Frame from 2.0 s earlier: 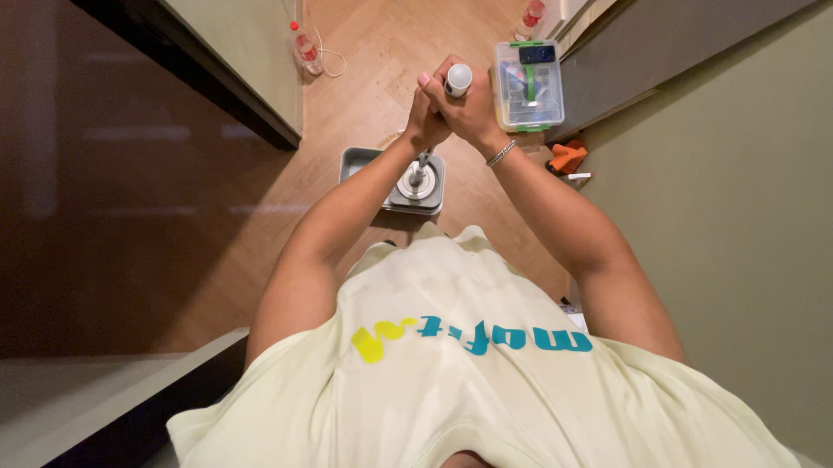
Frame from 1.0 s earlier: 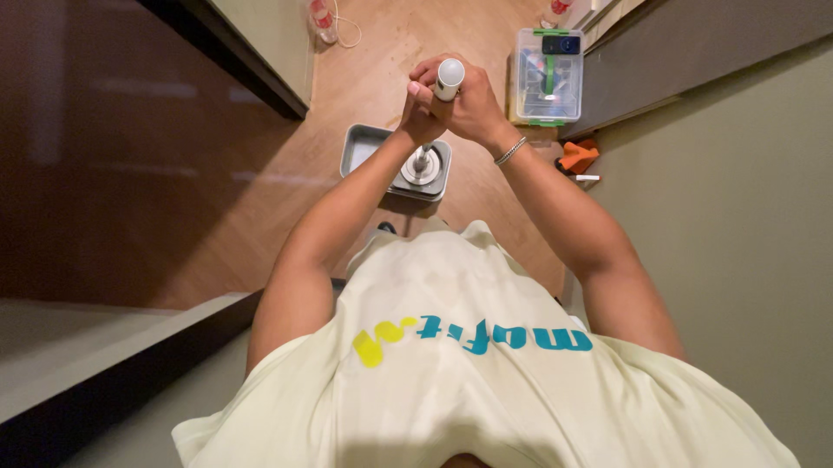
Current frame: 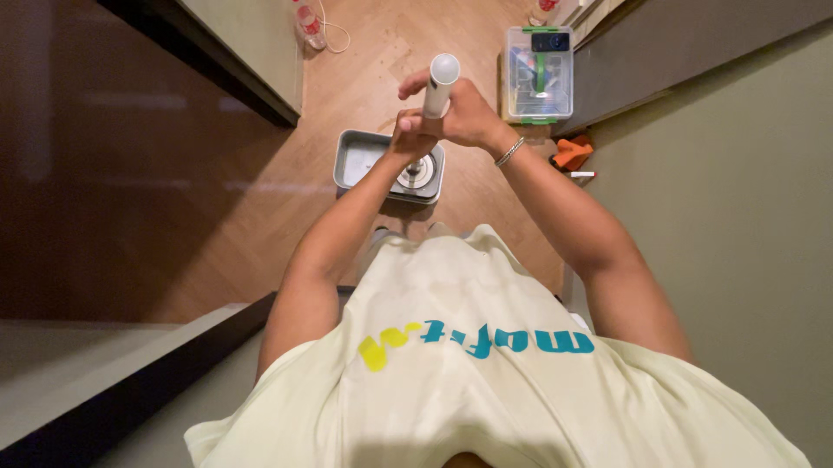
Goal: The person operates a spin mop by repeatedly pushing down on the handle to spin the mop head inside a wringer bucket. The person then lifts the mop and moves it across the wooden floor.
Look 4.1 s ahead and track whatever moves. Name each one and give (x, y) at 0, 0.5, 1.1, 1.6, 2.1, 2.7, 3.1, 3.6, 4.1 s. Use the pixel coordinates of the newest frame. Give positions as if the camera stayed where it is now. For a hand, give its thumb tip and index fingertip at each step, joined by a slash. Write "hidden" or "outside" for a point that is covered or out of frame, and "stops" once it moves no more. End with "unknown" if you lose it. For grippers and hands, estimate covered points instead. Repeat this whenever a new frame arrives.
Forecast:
white-handled spin mop: (429, 120) (438, 106) (435, 101) (435, 101) (435, 102) (436, 103) (436, 106) (428, 111) (415, 104)
left hand: (442, 123)/(441, 123) (451, 104)/(455, 87) (450, 104)/(454, 74) (449, 103)/(454, 79) (448, 109)/(452, 88) (452, 108)/(455, 92) (450, 103)/(455, 96) (442, 119)/(447, 93) (424, 127)/(424, 114)
right hand: (406, 127)/(408, 97) (414, 97)/(423, 96) (413, 83)/(423, 87) (416, 83)/(425, 89) (415, 82)/(423, 91) (415, 88)/(424, 94) (415, 90)/(426, 97) (404, 90)/(416, 101) (380, 83)/(395, 98)

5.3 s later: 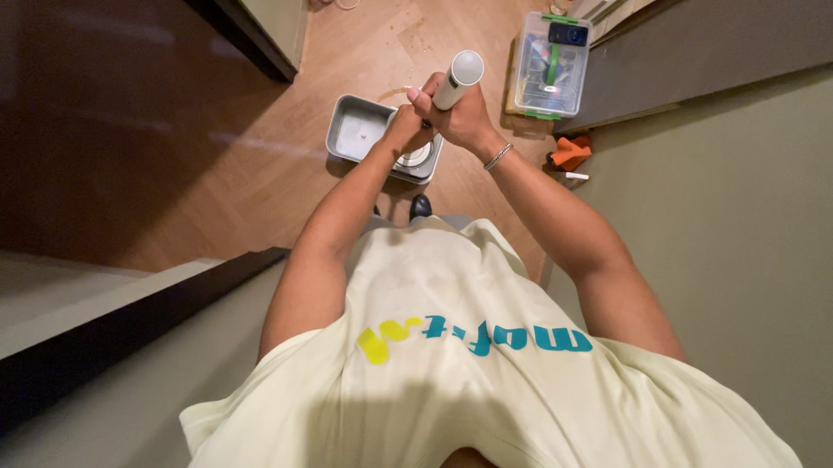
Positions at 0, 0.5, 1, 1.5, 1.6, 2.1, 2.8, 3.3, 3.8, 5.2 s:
white-handled spin mop: (439, 109) (421, 130) (418, 150) (398, 165) (397, 171) (387, 169) (400, 120) (409, 96) (402, 94) (265, 115)
left hand: (438, 123)/(440, 104) (432, 133)/(435, 116) (422, 157)/(421, 142) (407, 166)/(407, 154) (407, 167)/(407, 156) (404, 161)/(404, 153) (418, 117)/(420, 108) (445, 90)/(443, 95) (461, 77)/(455, 90) (290, 153)/(286, 152)
right hand: (410, 94)/(423, 106) (396, 129)/(414, 127) (397, 147)/(413, 141) (385, 154)/(399, 157) (386, 154)/(399, 159) (376, 160)/(389, 160) (370, 131)/(395, 127) (450, 142)/(461, 129) (428, 129)/(450, 106) (220, 122)/(251, 132)

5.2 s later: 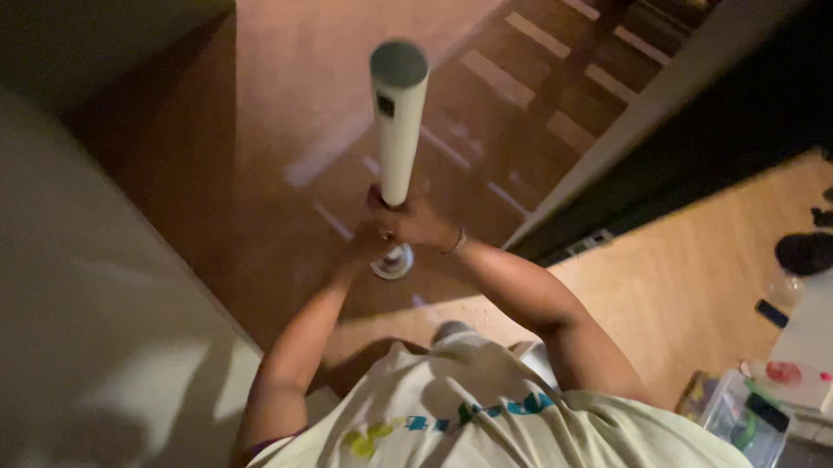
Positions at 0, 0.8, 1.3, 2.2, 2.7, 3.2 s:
white-handled spin mop: (393, 202) (304, 148) (418, 129) (513, 141) (551, 144) (528, 143)
left hand: (401, 230)/(398, 228) (345, 182)/(332, 177) (442, 157)/(435, 164) (517, 193)/(500, 187) (526, 191)/(512, 188) (522, 188)/(495, 197)
right hand: (366, 203)/(381, 212) (210, 97)/(247, 111) (345, 74)/(373, 90) (482, 72)/(503, 91) (587, 48)/(595, 73) (552, 65)/(562, 80)

